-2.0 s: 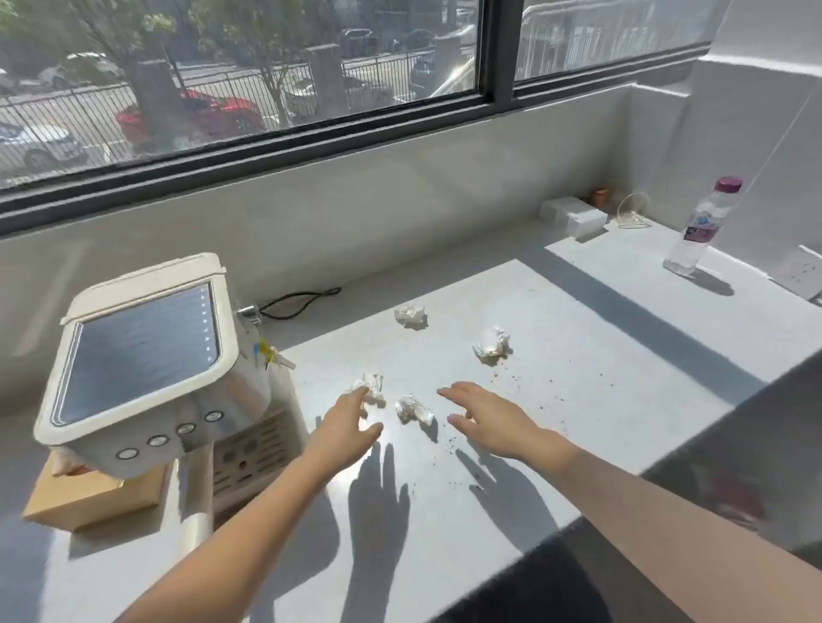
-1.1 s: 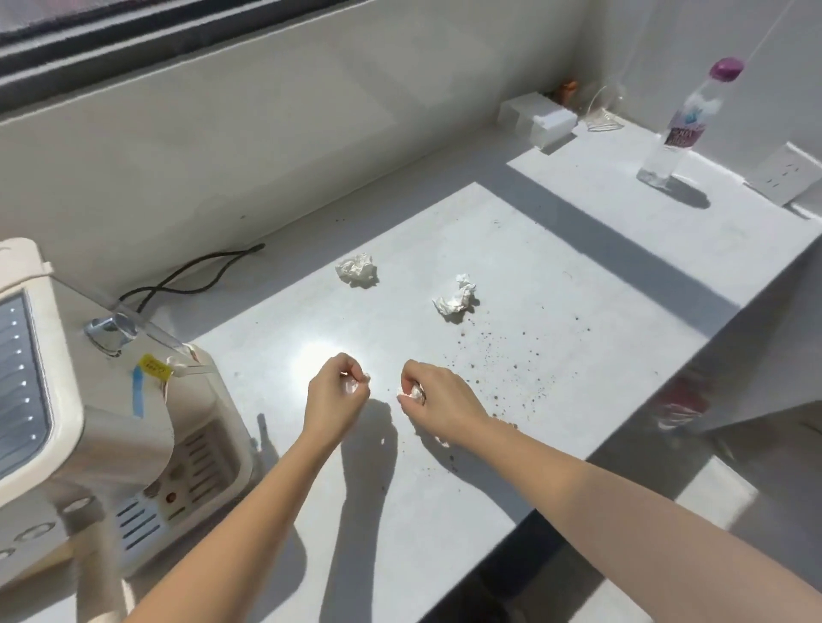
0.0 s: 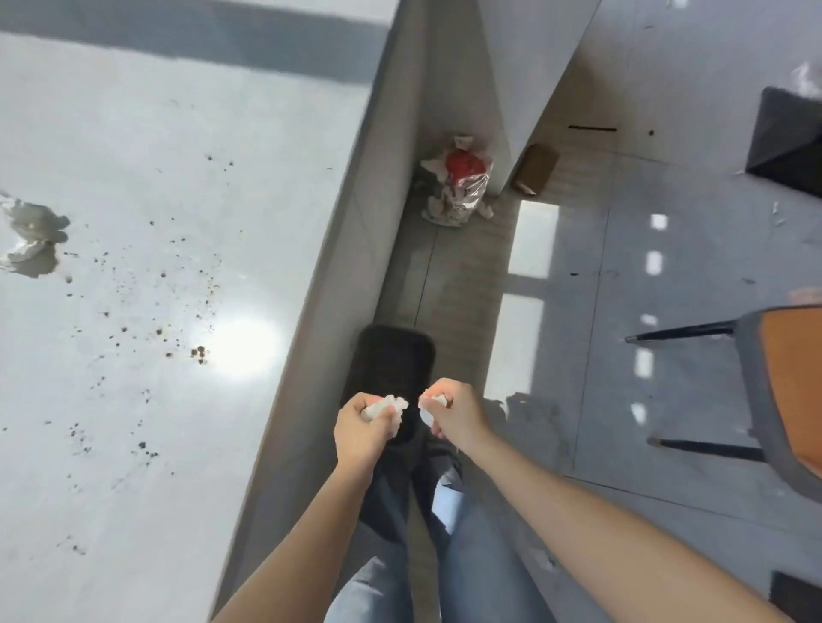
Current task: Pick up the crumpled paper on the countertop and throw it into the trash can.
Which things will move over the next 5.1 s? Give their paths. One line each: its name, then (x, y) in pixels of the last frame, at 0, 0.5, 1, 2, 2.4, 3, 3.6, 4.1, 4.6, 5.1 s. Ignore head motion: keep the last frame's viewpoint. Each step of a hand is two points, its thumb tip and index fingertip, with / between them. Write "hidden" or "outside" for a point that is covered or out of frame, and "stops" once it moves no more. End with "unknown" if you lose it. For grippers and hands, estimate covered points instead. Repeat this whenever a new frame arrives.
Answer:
crumpled white paper: (384, 410) (369, 383) hidden hidden hidden hidden hidden hidden hidden hidden
crumpled white paper: (432, 409) (388, 371) hidden hidden hidden hidden hidden hidden hidden hidden
crumpled white paper: outside outside outside outside outside outside (235, 273) (385, 397) (381, 376) hidden
crumpled white paper: (23, 234) (23, 234) (23, 234) (23, 234) (15, 248) (20, 240) (244, 213) (433, 334) hidden hidden
left hand: (394, 406)/(391, 411) (379, 398)/(347, 401) (417, 370)/(402, 328) outside outside outside (249, 262)/(254, 260) (381, 391)/(390, 389) (370, 394)/(346, 397) (390, 346)/(366, 325)
right hand: (430, 403)/(423, 410) (403, 411)/(412, 383) (420, 366)/(420, 324) (30, 276)/(4, 226) (21, 265)/outside (27, 231)/outside (266, 208)/(237, 214) (429, 332)/(427, 331) (418, 370)/(418, 349) (410, 332)/(409, 299)

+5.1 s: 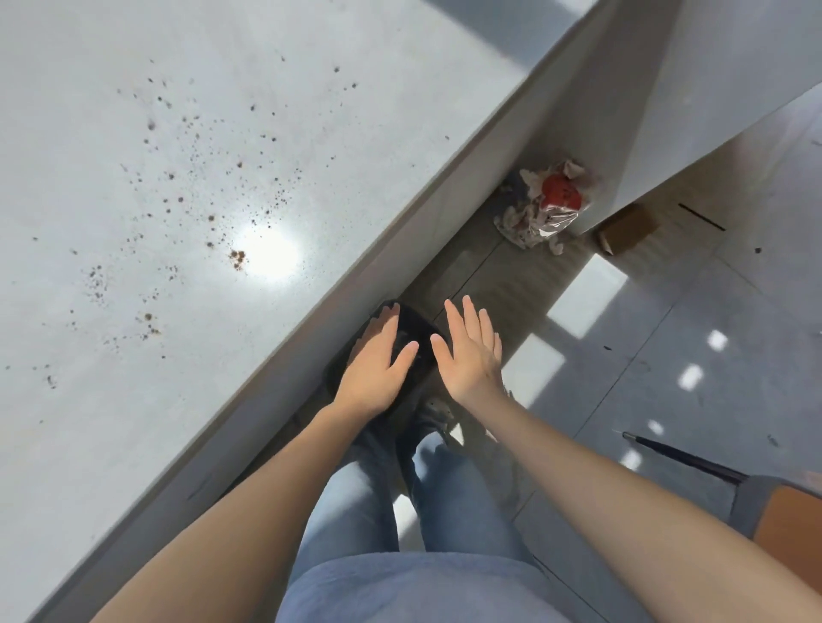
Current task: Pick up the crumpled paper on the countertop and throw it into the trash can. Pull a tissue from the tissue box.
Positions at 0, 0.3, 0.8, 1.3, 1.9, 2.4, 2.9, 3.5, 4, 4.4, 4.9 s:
left hand: (413, 338)/(399, 305) (463, 324)/(436, 266) (142, 249)/outside unknown
right hand: (437, 334)/(451, 301) (466, 292)/(477, 240) (221, 170)/(175, 19) unknown

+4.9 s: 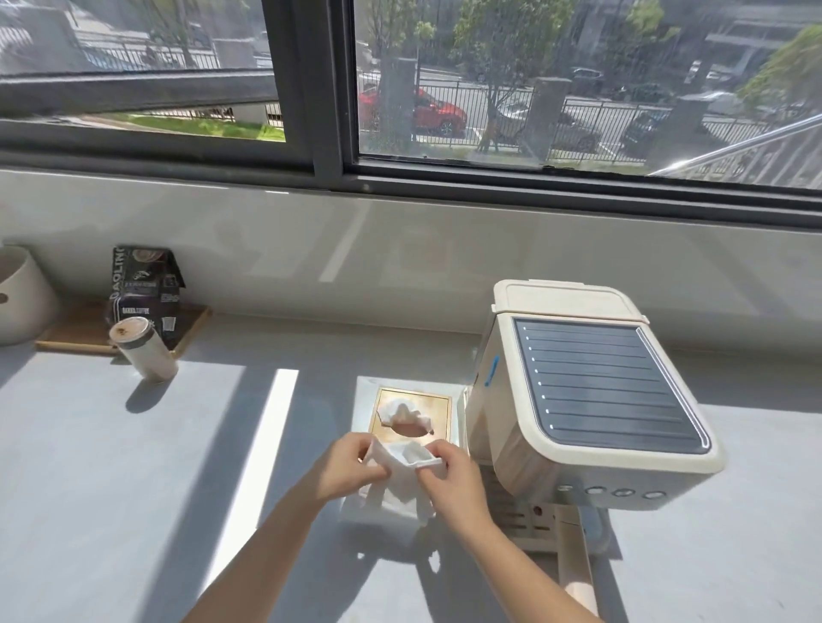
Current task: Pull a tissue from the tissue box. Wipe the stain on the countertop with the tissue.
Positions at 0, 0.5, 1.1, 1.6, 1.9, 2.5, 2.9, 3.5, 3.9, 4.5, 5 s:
white tissues: (398, 482) (403, 450) (394, 435) (426, 451) (476, 591) outside outside outside outside outside outside
left hand: (384, 475)/(386, 470) (403, 427)/(392, 413) (388, 407)/(398, 401) (435, 424)/(431, 395) (458, 519)/(455, 442) outside outside outside outside outside/(819, 585) outside/(667, 622)
right hand: (423, 472)/(415, 467) (420, 432)/(413, 422) (410, 423)/(405, 413) (437, 405)/(426, 400) (479, 458)/(463, 441) outside outside outside outside outside outside

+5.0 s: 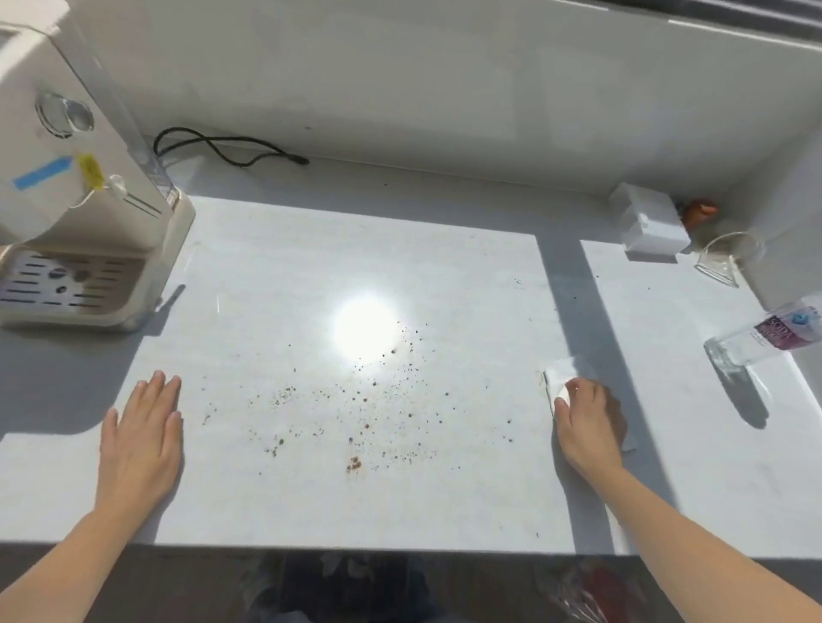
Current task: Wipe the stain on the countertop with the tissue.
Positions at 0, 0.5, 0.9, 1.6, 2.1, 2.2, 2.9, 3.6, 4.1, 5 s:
white tissues: (581, 401) (528, 387) (453, 407) (554, 434) (478, 328) (454, 322) (423, 388) (475, 462) (339, 474) (507, 456)
left hand: (172, 413)/(173, 383) (189, 400)/(187, 364) (188, 401)/(188, 365) stops
right hand: (566, 401)/(571, 398) (502, 387)/(515, 355) (427, 417)/(435, 376) (531, 423)/(562, 398) (454, 323)/(467, 291) (429, 322)/(438, 288) (406, 391)/(390, 358) (451, 459)/(466, 415) (310, 487)/(326, 434) (491, 443)/(515, 409)

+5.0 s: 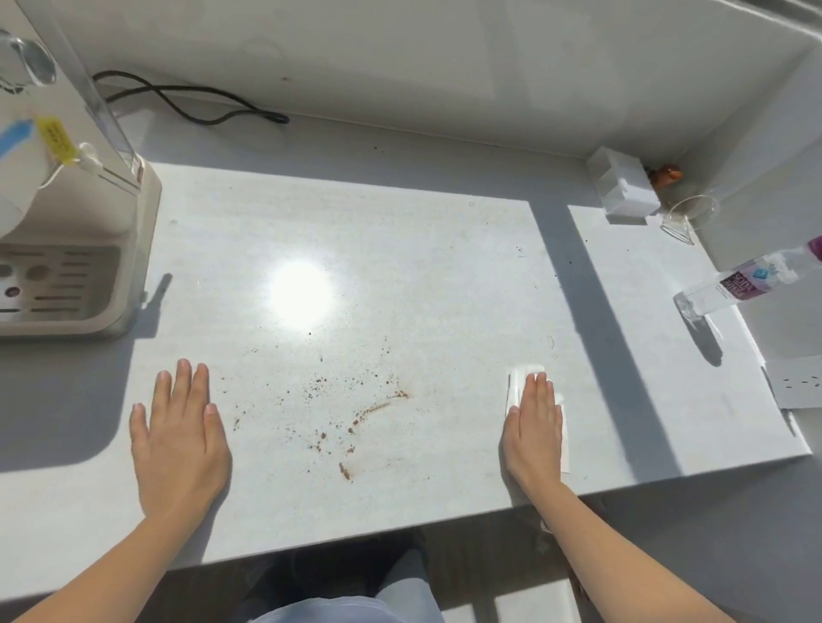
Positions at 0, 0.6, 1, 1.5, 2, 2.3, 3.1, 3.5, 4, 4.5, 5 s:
white tissues: (534, 417) (412, 345) (366, 422) (457, 381) (417, 303) (317, 380) (430, 343) (375, 423) (418, 331) (404, 383) (386, 288)
left hand: (206, 408)/(197, 368) (207, 408)/(197, 368) (207, 407)/(195, 368) (205, 407)/(194, 368) (205, 407)/(194, 366) (205, 405)/(195, 367) (207, 404)/(195, 365) (210, 404)/(195, 365) (211, 404)/(195, 365) (209, 405)/(195, 366) (224, 404)/(197, 364)
right hand: (518, 408)/(536, 374) (392, 346)/(388, 307) (350, 437)/(336, 387) (445, 391)/(437, 345) (403, 307)/(398, 269) (301, 395)/(275, 351) (417, 345)/(408, 311) (360, 435)/(355, 388) (402, 328)/(411, 295) (389, 390)/(382, 349) (369, 281)/(380, 252)

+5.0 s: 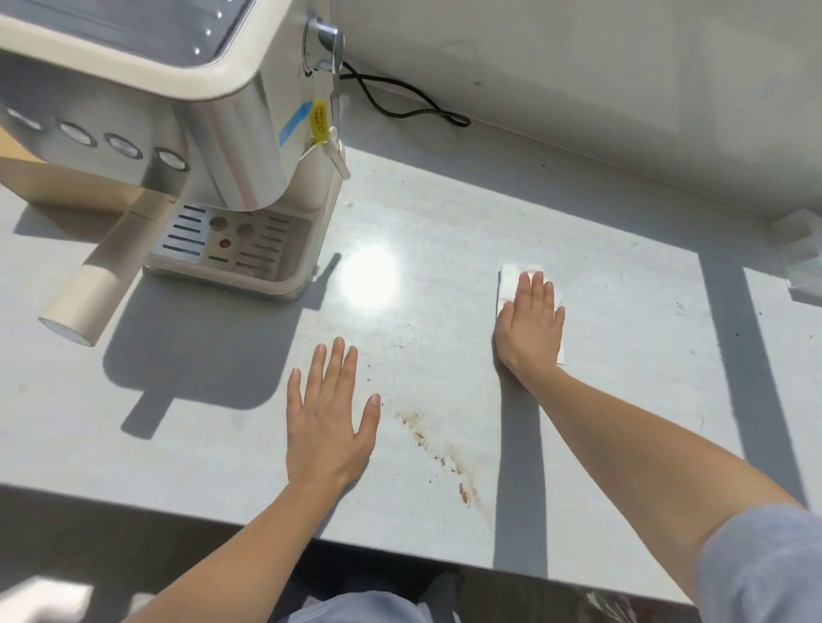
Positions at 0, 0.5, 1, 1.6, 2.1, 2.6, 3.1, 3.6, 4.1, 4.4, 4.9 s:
white tissues: (528, 315) (384, 351) (378, 381) (368, 373) (402, 415) (361, 420) (347, 402) (389, 450) (354, 424) (465, 479) (522, 521)
left hand: (369, 393)/(349, 346) (354, 398)/(336, 346) (384, 399)/(402, 362) (386, 365)/(411, 335) (422, 415)/(430, 368) (379, 419)/(387, 372) (370, 401)/(368, 352) (405, 451)/(410, 400) (377, 423)/(367, 370) (484, 483)/(488, 431) (549, 524)/(543, 468)
right hand: (514, 304)/(530, 276) (375, 369)/(338, 338) (482, 373)/(459, 335) (563, 431)/(556, 390) (561, 431)/(556, 390) (563, 432)/(556, 392) (559, 435)/(555, 392) (561, 434)/(556, 392) (559, 433)/(555, 390) (560, 432)/(557, 391) (709, 443)/(702, 408)

